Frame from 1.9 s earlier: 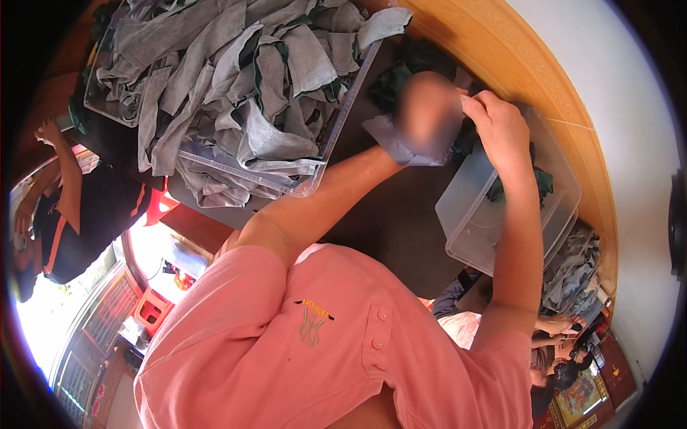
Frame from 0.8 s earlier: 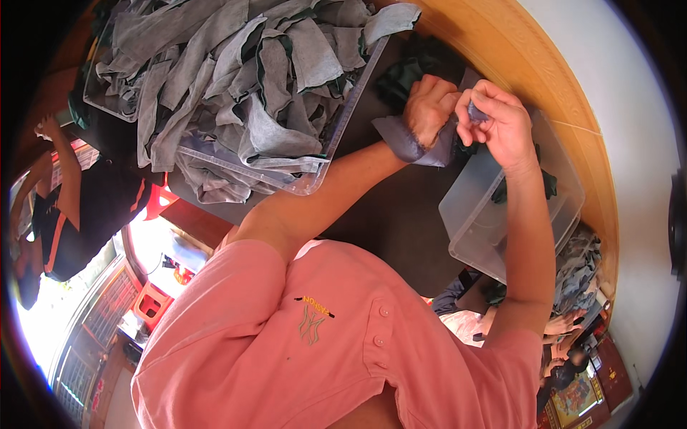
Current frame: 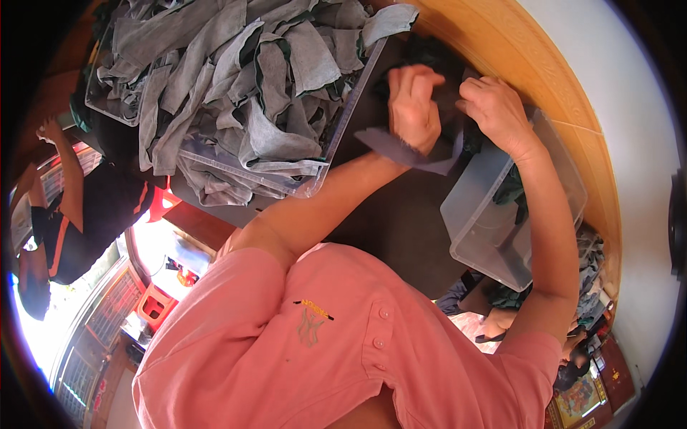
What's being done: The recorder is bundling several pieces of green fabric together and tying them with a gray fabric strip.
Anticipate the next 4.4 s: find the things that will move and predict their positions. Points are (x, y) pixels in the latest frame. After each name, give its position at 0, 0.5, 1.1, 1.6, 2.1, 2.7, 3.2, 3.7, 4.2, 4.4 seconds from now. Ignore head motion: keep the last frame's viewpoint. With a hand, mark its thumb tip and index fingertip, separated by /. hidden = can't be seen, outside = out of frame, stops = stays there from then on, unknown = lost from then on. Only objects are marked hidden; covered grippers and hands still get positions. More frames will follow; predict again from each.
bundle of green fabric pieces: (444, 91) (444, 91) (444, 91) (444, 97) (438, 94) (438, 94) (438, 94) (449, 104) stops
gray fabric tie strip: (424, 163) (430, 145) (426, 144) (427, 139) (419, 152) (403, 88) (406, 99) (409, 105) (411, 112) (411, 113)
left hand: (429, 99)/(444, 84) (429, 71)/(431, 61) (423, 72)/(426, 60) (427, 55)/(431, 48) (457, 145)/(470, 135) (433, 89)/(434, 89) (433, 100)/(433, 98) (438, 107)/(439, 105) (436, 116)/(440, 111) (438, 116)/(441, 112)
right hand: (462, 104)/(469, 102) (458, 101)/(468, 102) (457, 99)/(469, 100) (460, 94)/(472, 96) (461, 92)/(474, 96) (461, 97)/(476, 101) (481, 114)/(487, 105) (481, 127)/(473, 119) (474, 129)/(471, 126) (471, 124)/(470, 120)

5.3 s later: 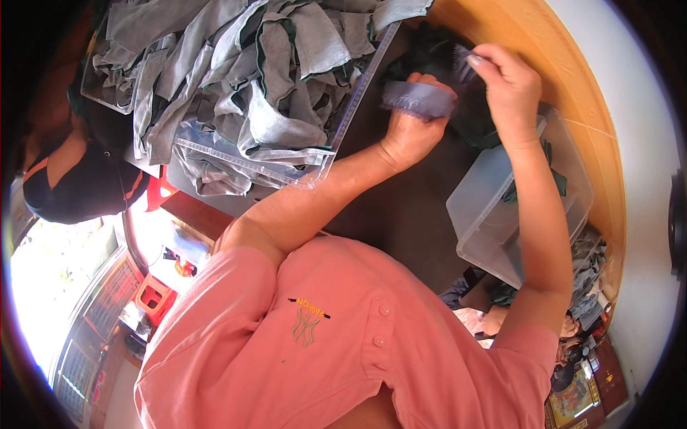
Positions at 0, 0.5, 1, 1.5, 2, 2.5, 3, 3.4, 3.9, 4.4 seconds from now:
bundle of green fabric pieces: (462, 97) (459, 100) (454, 95) (456, 96) (405, 184) (378, 204) (360, 218) (347, 223) (351, 218) (344, 223)
gray fabric tie strip: (421, 100) (435, 89) (407, 91) (446, 142) (384, 179) (360, 192) (347, 184) (339, 215) (336, 211) (328, 214)
left hand: (448, 108)/(451, 103) (451, 105)/(449, 100) (423, 109)/(420, 116) (443, 138)/(438, 126) (391, 189)/(386, 201) (353, 206)/(345, 210) (345, 216)/(338, 223) (321, 185)/(321, 195) (306, 222)/(308, 217) (295, 210)/(299, 203)
right hand: (471, 63)/(475, 57) (467, 89)/(468, 86) (468, 75)/(472, 71) (474, 80)/(473, 74) (430, 179)/(428, 174) (399, 212)/(409, 209) (386, 216)/(399, 218) (368, 225)/(378, 232) (375, 216)/(381, 222) (373, 216)/(380, 224)

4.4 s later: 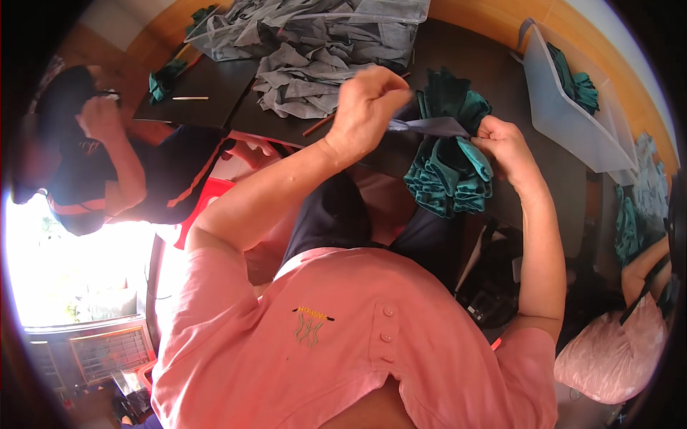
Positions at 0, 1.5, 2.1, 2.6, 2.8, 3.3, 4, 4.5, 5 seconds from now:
bundle of green fabric pieces: (449, 139) (447, 148) (451, 156) (448, 151) (449, 151) (450, 154) (452, 154) (450, 151) (448, 147)
gray fabric tie strip: (429, 127) (431, 127) (478, 150) (443, 132) (443, 136) (446, 144) (446, 154) (431, 125) (414, 121)
left hand: (396, 95)/(400, 89) (443, 110)/(438, 116) (466, 173)/(474, 160) (444, 152)/(448, 149) (448, 161)/(448, 157) (437, 175)/(451, 162) (448, 180)/(456, 167) (442, 94)/(443, 110) (398, 77)/(405, 89)

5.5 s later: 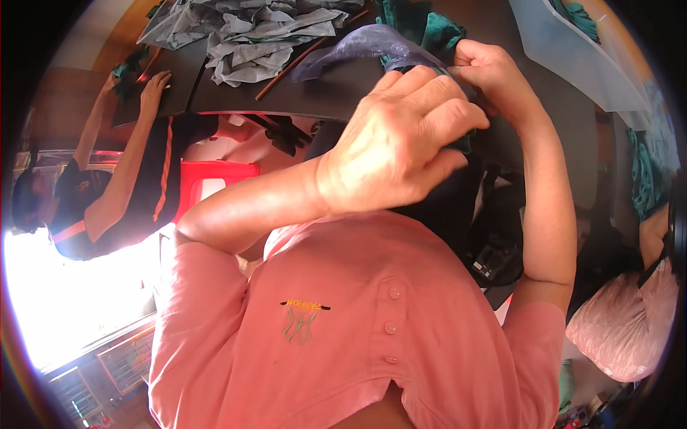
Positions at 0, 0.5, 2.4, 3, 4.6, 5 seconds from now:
bundle of green fabric pieces: (424, 48) (427, 52) (421, 85) (428, 93) (432, 63) (420, 71)
gray fabric tie strip: (376, 43) (379, 60) (414, 61) (415, 68) (417, 43) (325, 85)
left hand: (441, 137)/(463, 113) (441, 134)/(457, 119) (392, 62)/(382, 71) (426, 22)/(421, 40) (384, 77)/(396, 54) (362, 68)/(342, 79)
right hand: (452, 72)/(475, 80) (450, 68)/(471, 78) (454, 75)/(465, 78) (467, 78)/(473, 85) (458, 98)/(448, 60) (471, 104)/(447, 65)

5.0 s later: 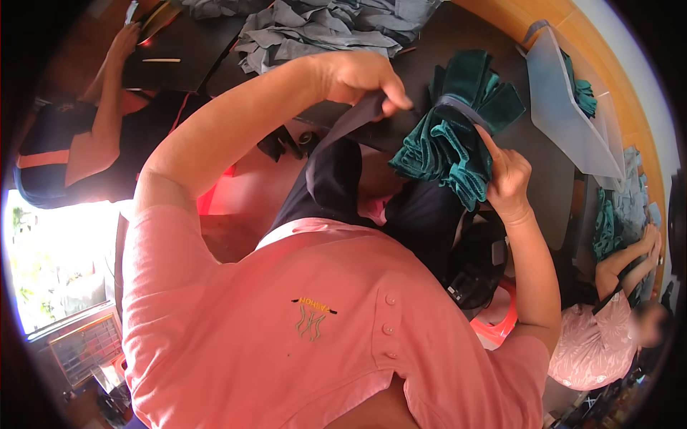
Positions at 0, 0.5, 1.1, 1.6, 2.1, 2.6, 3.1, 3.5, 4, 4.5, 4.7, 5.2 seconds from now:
bundle of green fabric pieces: (456, 123) (449, 138) (455, 145) (457, 151) (466, 154) (466, 155) (463, 167) (467, 158) (470, 157) (474, 160) (472, 163) (465, 179)
gray fabric tie strip: (367, 109) (482, 95) (490, 145) (521, 135) (516, 177) (505, 188) (510, 187) (516, 170) (516, 178) (508, 177) (510, 178) (499, 199)
left hand: (408, 106)/(388, 111) (515, 66)/(519, 104) (512, 151)/(510, 148) (510, 155)/(502, 156) (525, 152)/(513, 156) (509, 171)/(504, 168) (512, 161)/(523, 170) (513, 158)/(518, 157) (517, 169)/(515, 164) (520, 175)/(521, 171) (519, 175)/(521, 171) (514, 176)/(530, 186)
right hand: (484, 158)/(480, 126) (488, 162)/(473, 127) (521, 153)/(519, 147) (543, 112)/(541, 92) (521, 180)/(512, 187) (502, 161)/(501, 156) (521, 171)/(513, 156) (508, 178)/(508, 181) (508, 178)/(505, 186) (501, 190)/(504, 184) (502, 192)/(505, 187) (508, 176)/(508, 173)

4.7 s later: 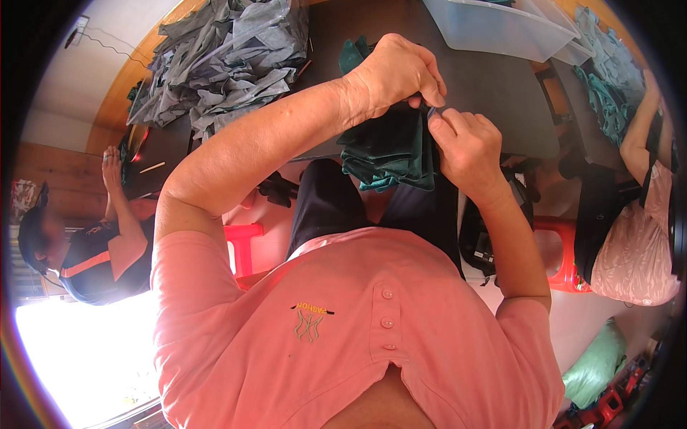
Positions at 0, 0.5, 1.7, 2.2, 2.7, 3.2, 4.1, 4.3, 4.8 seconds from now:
bundle of green fabric pieces: (386, 122) (389, 140) (394, 137) (402, 132) (401, 127) (384, 119) (379, 120) (378, 117) (380, 129)
gray fabric tie strip: (434, 112) (436, 137) (444, 108) (447, 118) (481, 114) (370, 101) (437, 100) (437, 117) (441, 93)
left hand: (438, 102)/(437, 97) (434, 106)/(449, 104) (423, 105)/(421, 98) (454, 113)/(443, 110) (457, 110)/(438, 112) (382, 68)/(379, 82) (410, 103)/(405, 94) (414, 108)/(415, 99) (421, 95)/(421, 94)
right hand: (440, 129)/(437, 122) (436, 111)/(434, 108) (452, 114)/(453, 107) (455, 114)/(454, 109) (485, 105)/(469, 104) (432, 112)/(429, 114) (425, 122)/(427, 126) stops

